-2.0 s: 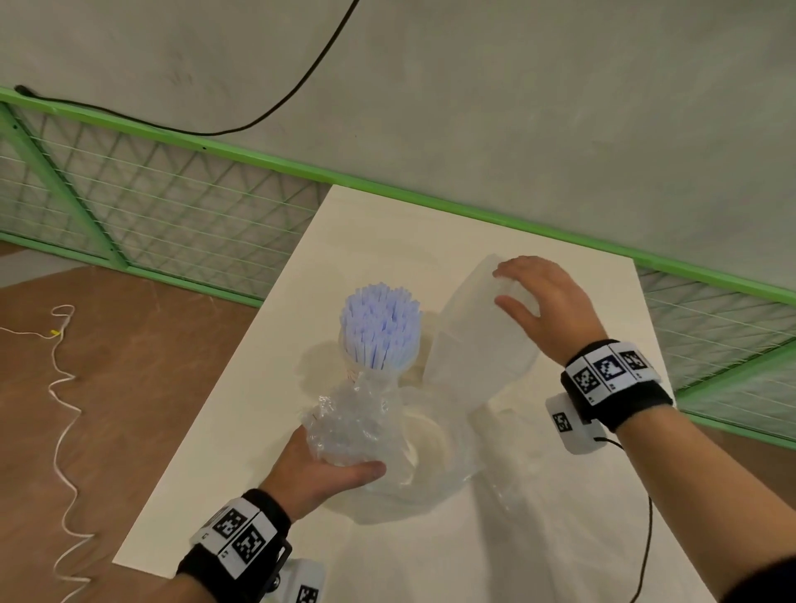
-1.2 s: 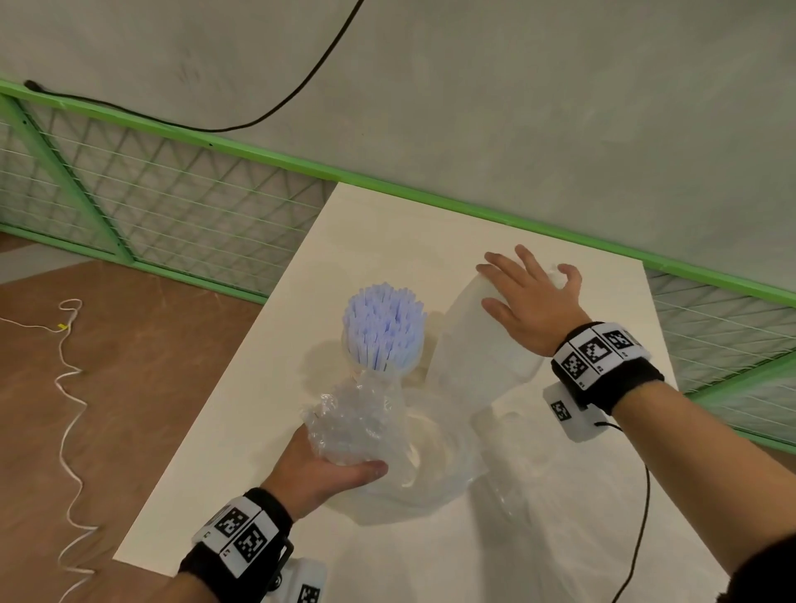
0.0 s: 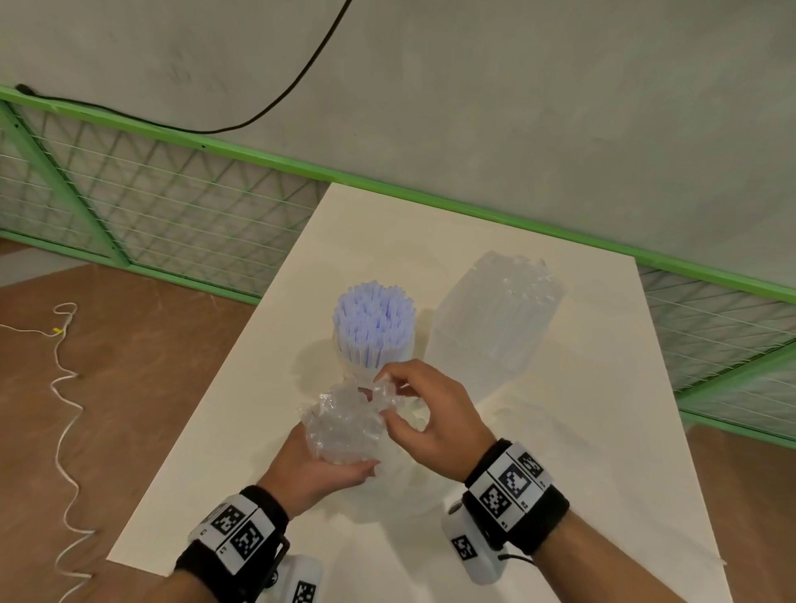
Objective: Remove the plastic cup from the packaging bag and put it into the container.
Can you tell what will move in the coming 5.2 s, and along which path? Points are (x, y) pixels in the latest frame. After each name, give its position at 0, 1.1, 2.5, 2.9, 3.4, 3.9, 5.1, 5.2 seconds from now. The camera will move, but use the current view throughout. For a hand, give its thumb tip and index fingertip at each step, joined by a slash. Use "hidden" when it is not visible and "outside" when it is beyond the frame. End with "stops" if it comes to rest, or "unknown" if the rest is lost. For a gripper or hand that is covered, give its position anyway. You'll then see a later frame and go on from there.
small bunch of clear straws: (386, 395) (444, 387) hidden hidden hidden hidden hidden hidden
right hand: (388, 411)/(379, 385) (420, 380)/(422, 376) (491, 317)/(487, 278) (458, 310)/(470, 274) (464, 308)/(469, 288) (484, 291)/(478, 263) (382, 440)/(384, 406) (384, 439)/(390, 413)

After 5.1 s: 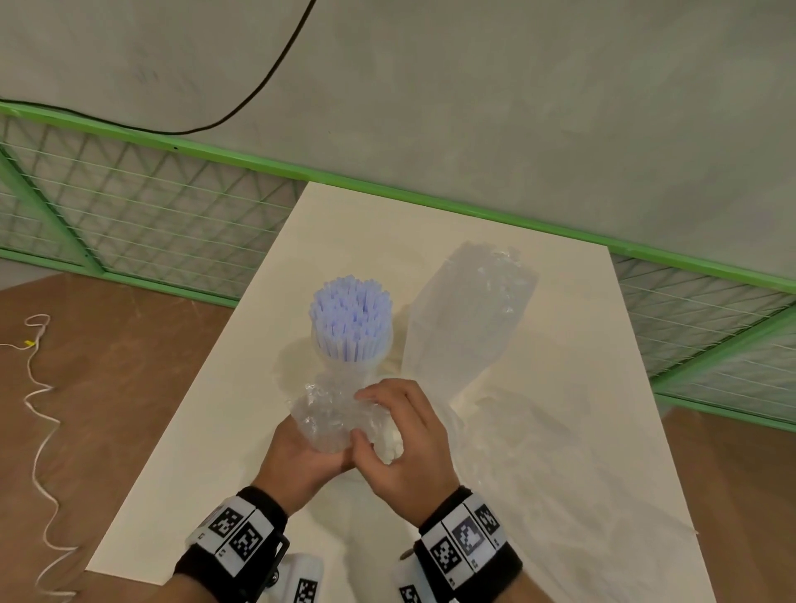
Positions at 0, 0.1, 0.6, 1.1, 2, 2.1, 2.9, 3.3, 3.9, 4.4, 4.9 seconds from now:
bundle of clear straws: (333, 415) (327, 416) (323, 414) (325, 414) (323, 414) (323, 413) (316, 423) (313, 423) (315, 422) stops
small bunch of clear straws: (383, 430) (387, 431) (418, 413) (526, 323) (548, 241) (537, 239) hidden hidden hidden hidden hidden
left hand: (370, 458)/(364, 406) (371, 453)/(363, 402) (369, 450)/(349, 408) (368, 450)/(349, 415) (367, 447)/(347, 410) (366, 449)/(347, 409) (361, 455)/(342, 421) (357, 458)/(339, 425) (362, 459)/(341, 418) (368, 454)/(348, 416) (368, 445)/(353, 405)
right hand: (362, 431)/(361, 397) (363, 430)/(368, 403) (396, 399)/(393, 386) (546, 261)/(577, 228) (571, 164)/(587, 146) (550, 172)/(562, 155) (456, 276)/(448, 261) (447, 332)/(440, 271) (452, 272)/(448, 258) (378, 379)/(355, 315) (349, 422)/(346, 392)

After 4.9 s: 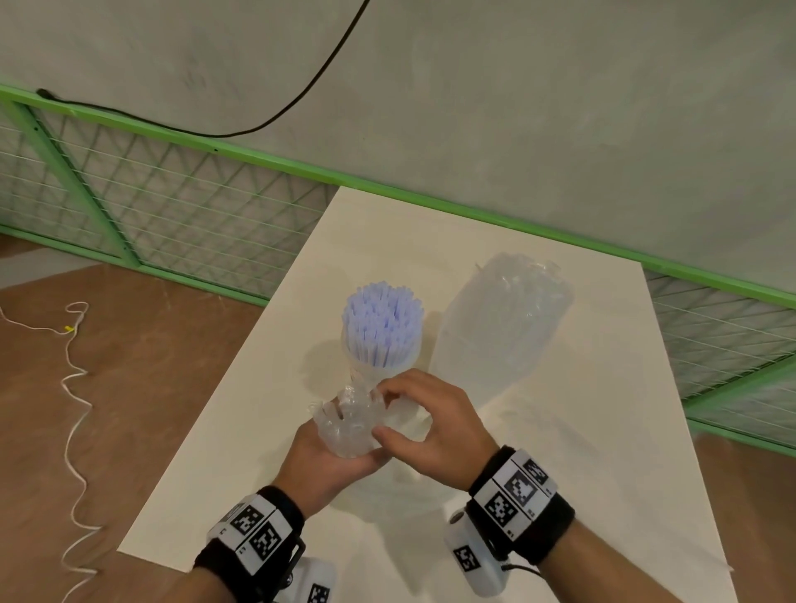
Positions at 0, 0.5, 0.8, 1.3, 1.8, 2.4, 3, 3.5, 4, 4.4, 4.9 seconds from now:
bundle of clear straws: (348, 423) (352, 417) (351, 410) (352, 408) (351, 410) (348, 410) (352, 413) (367, 415) (361, 416) (380, 410) (394, 399)
small bunch of clear straws: (400, 414) (418, 406) (436, 397) (457, 408) (613, 283) hidden hidden hidden hidden hidden hidden
small bunch of clear straws: hidden hidden hidden hidden hidden hidden hidden (399, 407) (437, 402) (466, 400) (469, 410)
left hand: (395, 452)/(381, 410) (391, 442)/(380, 410) (386, 432)/(376, 408) (386, 431)/(372, 408) (385, 434)/(373, 410) (386, 434)/(372, 409) (386, 434)/(376, 412) (409, 444)/(402, 408) (411, 442)/(402, 408) (408, 422)/(414, 416) (410, 419)/(420, 415)
right hand: (378, 427)/(376, 397) (396, 395)/(392, 388) (405, 390)/(402, 374) (433, 398)/(426, 386) (679, 199)/(701, 178) (498, 315)/(493, 278) (442, 341)/(439, 283) (375, 431)/(376, 382) (401, 406)/(418, 383) (446, 390)/(443, 373) (446, 398)/(444, 389)

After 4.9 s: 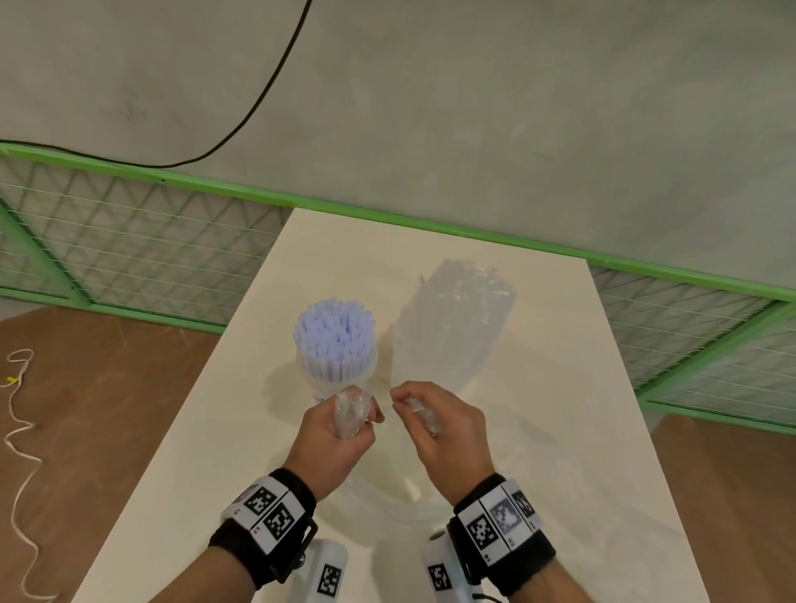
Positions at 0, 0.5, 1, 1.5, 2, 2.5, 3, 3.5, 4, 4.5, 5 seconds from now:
bundle of clear straws: (351, 412) (349, 416) (345, 414) (347, 411) (346, 409) (347, 408) (348, 411) (348, 417) (348, 428) (464, 368) (531, 285)
small bunch of clear straws: (423, 414) (438, 409) (516, 286) (490, 269) hidden hidden hidden hidden hidden hidden hidden
left hand: (369, 430)/(377, 425) (366, 434)/(372, 426) (363, 429)/(369, 426) (365, 425)/(369, 423) (365, 421)/(369, 419) (365, 422)/(370, 418) (364, 423)/(370, 420) (377, 421)/(373, 427) (378, 453)/(372, 428) (359, 419)/(377, 386) (408, 361)/(425, 330)
right hand: (401, 405)/(397, 396) (417, 397)/(411, 390) (559, 203)/(569, 185) (479, 240)/(475, 231) (446, 316)/(433, 285) (416, 359)/(425, 302) (416, 319)/(420, 308) (406, 312)/(403, 271) (321, 418)/(325, 414) (494, 304)/(505, 307) (575, 183)/(582, 196)

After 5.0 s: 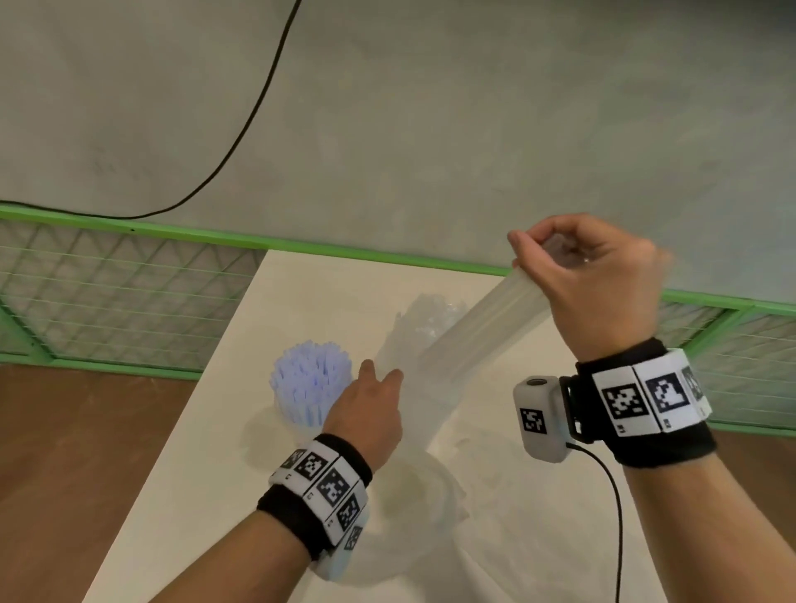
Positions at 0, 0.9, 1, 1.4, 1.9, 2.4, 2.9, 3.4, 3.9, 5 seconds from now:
left hand: (386, 398)/(401, 365) (407, 395)/(413, 396) (410, 396)/(415, 394) (420, 397)/(414, 345) (432, 429)/(444, 367) (414, 427)/(406, 362) (402, 421)/(411, 394) (444, 368)/(444, 368) (438, 343)/(440, 305) (434, 355)/(428, 317)
right hand: (520, 229)/(528, 239) (435, 359)/(437, 350) (431, 363)/(428, 348) (446, 376)/(438, 329) (469, 430)/(470, 375) (462, 453)/(453, 386) (456, 454)/(467, 397) (467, 369)/(454, 371) (451, 326)/(452, 302) (436, 355)/(456, 313)

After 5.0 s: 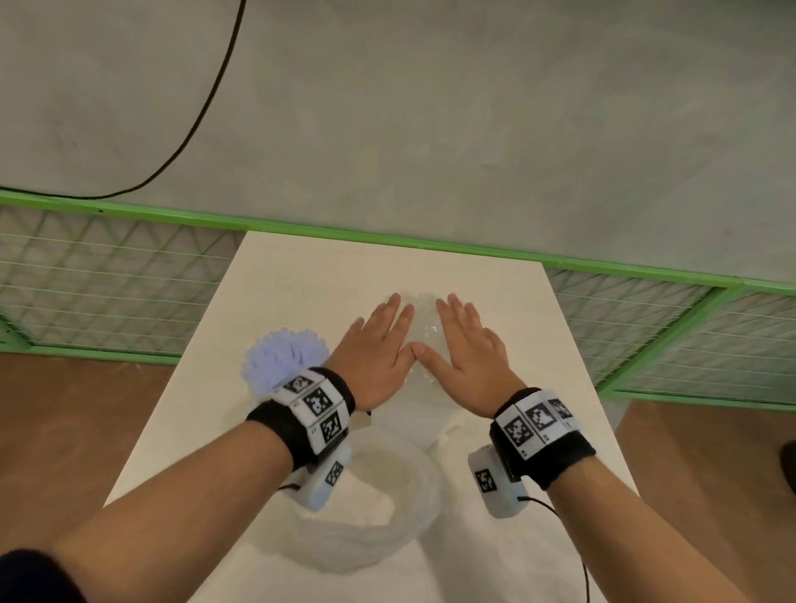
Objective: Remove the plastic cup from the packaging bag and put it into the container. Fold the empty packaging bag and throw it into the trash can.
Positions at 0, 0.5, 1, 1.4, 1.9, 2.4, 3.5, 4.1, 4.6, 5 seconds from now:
translucent plastic packaging bag: (366, 500) (366, 500) (366, 500) (329, 596) outside outside outside (358, 543) (395, 383) (362, 571)
left hand: (415, 342)/(410, 302) (408, 385)/(402, 334) (296, 491)/(274, 462) (271, 500)/(263, 506) (197, 499)/(191, 501) outside/(233, 516) (135, 387)/(182, 336) (209, 421)/(224, 357) (287, 515)/(227, 340) (283, 474)/(300, 354)
right hand: (416, 343)/(439, 298) (423, 366)/(439, 320) (447, 478)/(451, 462) (446, 500)/(443, 500) (374, 491)/(362, 485) (321, 505)/(294, 503) (597, 462)/(492, 397) (729, 371)/(626, 326) (510, 379)/(520, 327) (529, 442)/(501, 312)

